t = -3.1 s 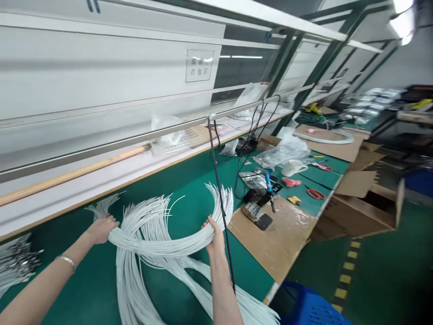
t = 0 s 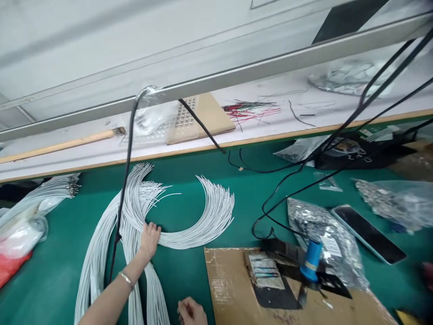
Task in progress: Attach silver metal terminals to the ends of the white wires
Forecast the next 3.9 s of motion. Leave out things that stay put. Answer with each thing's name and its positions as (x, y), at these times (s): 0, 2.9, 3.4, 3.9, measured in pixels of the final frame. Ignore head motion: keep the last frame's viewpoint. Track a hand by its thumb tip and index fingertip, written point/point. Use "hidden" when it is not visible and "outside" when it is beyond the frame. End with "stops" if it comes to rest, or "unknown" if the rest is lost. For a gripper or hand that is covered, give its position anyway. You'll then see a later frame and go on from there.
white wire bundle with bare ends: (162, 239) (170, 244) stops
white wire bundle with silver terminals: (37, 194) (140, 269) (149, 289) (163, 322)
left hand: (164, 236)/(163, 227) (84, 230)/(84, 229) unknown

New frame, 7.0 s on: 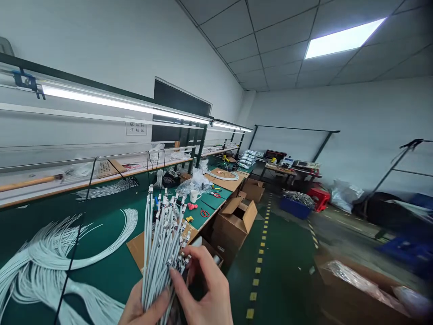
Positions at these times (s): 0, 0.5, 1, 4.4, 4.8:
white wire bundle with silver terminals: (157, 280) (159, 303) outside outside outside
right hand: (173, 263)/(178, 253) (181, 273)/(188, 308) (198, 243)/(220, 284) (229, 261)/(242, 301) (226, 257)/(221, 267)

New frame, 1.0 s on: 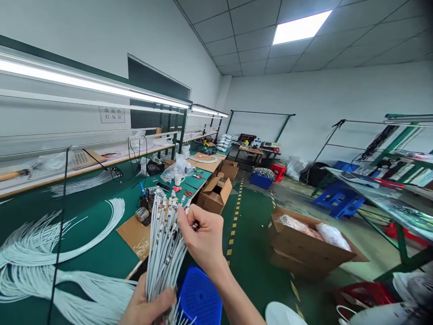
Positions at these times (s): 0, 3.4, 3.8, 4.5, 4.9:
white wire bundle with silver terminals: (161, 271) (180, 279) (176, 274) (175, 271) (178, 268)
right hand: (178, 207)/(196, 232) (204, 218)/(214, 243) (202, 215)/(199, 223) (202, 223)/(202, 228) (212, 205)/(219, 230)

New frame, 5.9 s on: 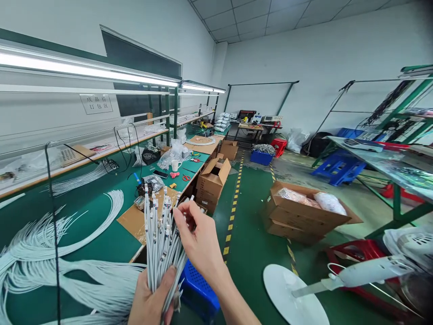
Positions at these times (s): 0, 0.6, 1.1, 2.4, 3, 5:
white wire bundle with silver terminals: (164, 268) (165, 278) (165, 276) (168, 269) (173, 269) (171, 277)
left hand: (178, 262)/(172, 289) (172, 262)/(170, 288) (176, 265)/(173, 294) (174, 256)/(180, 287) (179, 255)/(183, 286) (172, 264)/(177, 266)
right hand: (175, 209)/(178, 223) (190, 195)/(205, 222) (184, 217)/(184, 219) (180, 233)/(180, 234) (174, 215)/(183, 239) (182, 234)/(174, 230)

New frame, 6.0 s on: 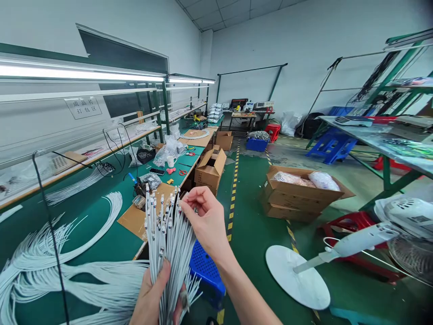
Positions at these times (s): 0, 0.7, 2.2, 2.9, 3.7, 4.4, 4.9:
left hand: (168, 255)/(173, 276) (169, 256)/(174, 277) (171, 249)/(176, 270) (174, 252)/(181, 276) (172, 253)/(179, 275) (175, 259)/(181, 275) (175, 262)/(182, 282)
right hand: (184, 201)/(188, 200) (178, 218)/(183, 222) (184, 193)/(193, 212) (176, 226)/(168, 218) (176, 223)/(170, 217) (176, 246)/(170, 245) (178, 207)/(180, 213)

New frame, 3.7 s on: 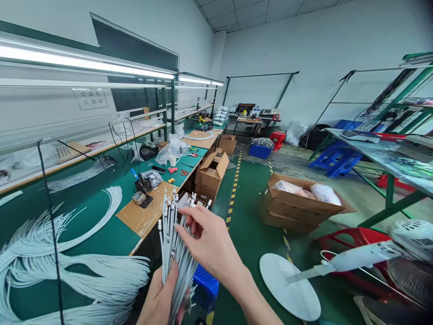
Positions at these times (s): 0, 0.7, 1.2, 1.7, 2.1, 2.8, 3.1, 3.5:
left hand: (174, 254)/(178, 276) (177, 260)/(181, 276) (178, 263)/(182, 283) (189, 264)/(189, 268) (178, 260)/(184, 267) (176, 260)/(182, 281) (177, 259)/(182, 282) (176, 259)/(183, 279)
right hand: (181, 224)/(175, 217) (179, 247)/(174, 246) (184, 208)/(185, 214) (167, 241)/(165, 227) (163, 239)/(176, 235) (167, 229)/(170, 216) (167, 224)/(168, 211) (170, 209)/(176, 198)

